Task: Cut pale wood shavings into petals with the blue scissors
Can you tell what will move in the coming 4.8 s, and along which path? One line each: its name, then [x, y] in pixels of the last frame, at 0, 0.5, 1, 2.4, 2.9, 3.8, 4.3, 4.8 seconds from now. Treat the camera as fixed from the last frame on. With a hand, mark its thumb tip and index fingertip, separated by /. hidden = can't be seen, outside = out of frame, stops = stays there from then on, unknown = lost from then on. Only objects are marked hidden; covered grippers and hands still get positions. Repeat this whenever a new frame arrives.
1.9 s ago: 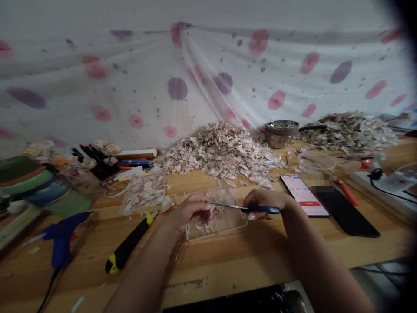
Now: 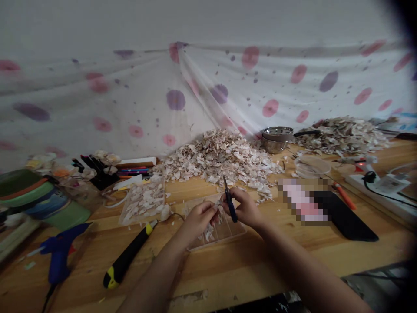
blue-handled scissors: [229, 200] [228, 201] [226, 201] [228, 195] [221, 210] stops
pale wood shaving: [218, 205] [216, 205] [221, 219] [203, 199] [202, 200] [199, 196] stops
left hand: [221, 205]/[218, 216] [217, 205]/[215, 215] [221, 223]/[218, 232] [200, 200]/[201, 201] [200, 201]/[202, 201] [197, 199]/[199, 197] [199, 200]/[202, 198] [200, 199]/[202, 199]
right hand: [224, 205]/[225, 203] [221, 206]/[224, 203] [220, 220]/[223, 210] [234, 211]/[221, 208] [239, 229]/[223, 225] [229, 226]/[217, 225] [227, 225]/[218, 226] [225, 221]/[216, 222]

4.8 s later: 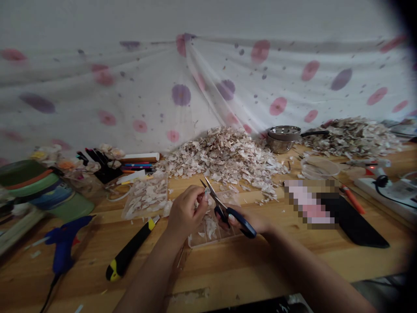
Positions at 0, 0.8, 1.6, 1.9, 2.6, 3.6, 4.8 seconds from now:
blue-handled scissors: [225, 209] [225, 208] [227, 208] [227, 208] [228, 208] [234, 209] [243, 209]
pale wood shaving: [206, 193] [205, 192] [204, 191] [204, 191] [204, 192] [206, 195] [210, 203]
left hand: [205, 197]/[207, 197] [203, 197]/[204, 195] [202, 197]/[205, 195] [202, 196]/[205, 194] [202, 197]/[205, 196] [204, 197]/[206, 199] [211, 203]/[209, 206]
right hand: [230, 220]/[220, 221] [228, 219]/[228, 222] [230, 220]/[230, 221] [230, 219]/[231, 221] [230, 221]/[233, 220] [236, 223]/[238, 220] [244, 225]/[248, 221]

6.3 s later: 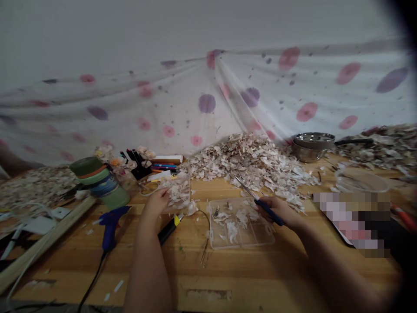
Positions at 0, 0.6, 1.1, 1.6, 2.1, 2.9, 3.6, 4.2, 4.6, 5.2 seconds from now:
blue-handled scissors: [257, 201] [261, 197] [255, 202] [252, 201] [254, 199] [267, 190] [259, 195] [264, 194] [243, 213] [239, 220]
pale wood shaving: hidden hidden hidden hidden [246, 208] [236, 203] [240, 203] [237, 201] [218, 187] [224, 190]
left hand: [168, 192]/[171, 192] [221, 198]/[223, 199] [234, 213]/[239, 212] [235, 211]/[238, 212] [251, 212]/[249, 206] [244, 203]/[241, 203] [242, 206]/[236, 197] [235, 202]/[235, 204] [216, 192]/[217, 189] [222, 195]/[223, 196]
right hand: [253, 207]/[263, 214] [253, 204]/[260, 207] [262, 214]/[259, 212] [257, 209]/[258, 207] [253, 215]/[254, 209] [254, 202]/[258, 196] [247, 206]/[250, 201] [249, 203]/[255, 199] [241, 231]/[236, 221] [233, 234]/[233, 225]

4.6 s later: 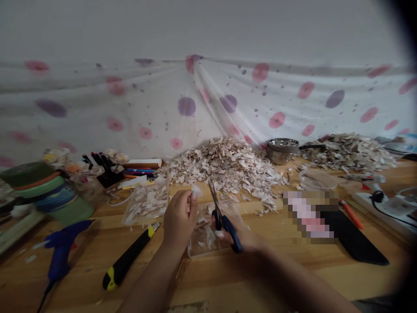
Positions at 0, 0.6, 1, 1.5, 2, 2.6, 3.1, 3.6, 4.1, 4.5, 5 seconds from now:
blue-handled scissors: [220, 217] [217, 224] [217, 221] [217, 219] [218, 219] [217, 219] [219, 221] stops
pale wood shaving: [196, 191] [201, 195] [200, 195] [194, 191] [192, 190] [191, 190] [193, 192] [200, 195] stops
left hand: [194, 197]/[195, 194] [199, 200]/[201, 200] [199, 200]/[199, 201] [193, 198]/[194, 198] [195, 195]/[194, 195] [196, 193]/[194, 194] [197, 196]/[197, 202] [203, 199]/[200, 207] [206, 202]/[205, 207] [207, 202]/[205, 208] [206, 202]/[201, 212]
right hand: [217, 235]/[213, 225] [210, 240]/[211, 230] [211, 229]/[212, 231] [210, 229]/[218, 231] [211, 230]/[219, 231] [211, 232]/[220, 232] [214, 234]/[220, 232] [222, 231]/[217, 231] [222, 231]/[217, 229] [220, 230]/[218, 230] [218, 229]/[221, 231]

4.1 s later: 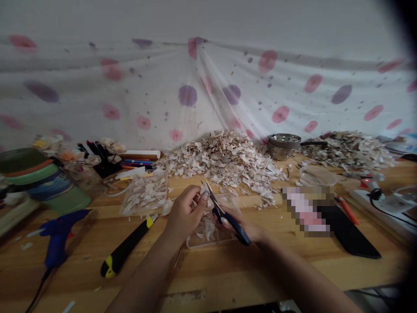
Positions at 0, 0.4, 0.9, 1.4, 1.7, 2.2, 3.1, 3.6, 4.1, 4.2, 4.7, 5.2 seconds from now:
blue-handled scissors: [223, 214] [221, 213] [221, 212] [222, 212] [224, 212] [226, 211] [230, 214] [234, 213] [241, 215] [242, 215] [243, 215] [227, 208]
pale wood shaving: [204, 190] [204, 189] [202, 190] [201, 190] [201, 190] [201, 190] [201, 194] [203, 198] [206, 203] [206, 204] [206, 206] [220, 221]
left hand: [206, 195]/[205, 199] [207, 195]/[204, 200] [206, 194]/[201, 205] [205, 194]/[202, 204] [205, 194]/[203, 205] [205, 195]/[204, 204] [204, 199]/[203, 206] [205, 203]/[205, 211] [209, 208]/[206, 215] [209, 209]/[206, 216] [207, 210]/[204, 218] [219, 226]/[218, 231]
right hand: [221, 223]/[216, 222] [220, 222]/[217, 222] [217, 221]/[220, 224] [218, 221]/[224, 223] [222, 221]/[226, 223] [223, 222]/[227, 223] [229, 225]/[233, 224] [234, 226]/[240, 225] [241, 226]/[248, 226] [242, 227]/[249, 226] [245, 226]/[253, 225] [220, 223]/[230, 221]

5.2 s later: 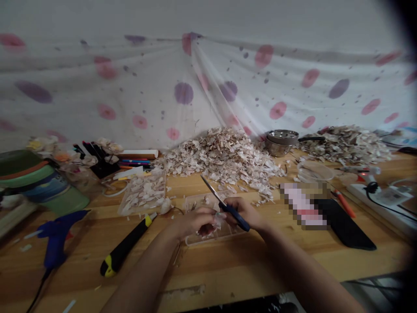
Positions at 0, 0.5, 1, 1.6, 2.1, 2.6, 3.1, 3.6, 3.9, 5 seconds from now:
blue-handled scissors: [225, 205] [227, 203] [228, 198] [226, 204] [226, 207] [227, 207] [228, 208] [235, 210] [237, 209] [240, 211]
pale wood shaving: [218, 218] [219, 205] [204, 189] [201, 188] [203, 191] [203, 194] [203, 196] [204, 199] [206, 201] [208, 207]
left hand: [216, 223]/[216, 228] [221, 206]/[219, 214] [209, 193]/[205, 200] [203, 191]/[202, 198] [204, 193]/[202, 203] [205, 195]/[204, 204] [208, 196]/[205, 205] [207, 200]/[205, 208] [207, 202]/[206, 209] [210, 208]/[204, 218]
right hand: [218, 220]/[228, 218] [225, 207]/[231, 210] [221, 200]/[228, 206] [225, 213]/[224, 214] [228, 217]/[225, 219] [228, 217]/[227, 220] [229, 219]/[229, 220] [236, 222]/[241, 222] [236, 220]/[243, 222] [244, 226]/[247, 225]

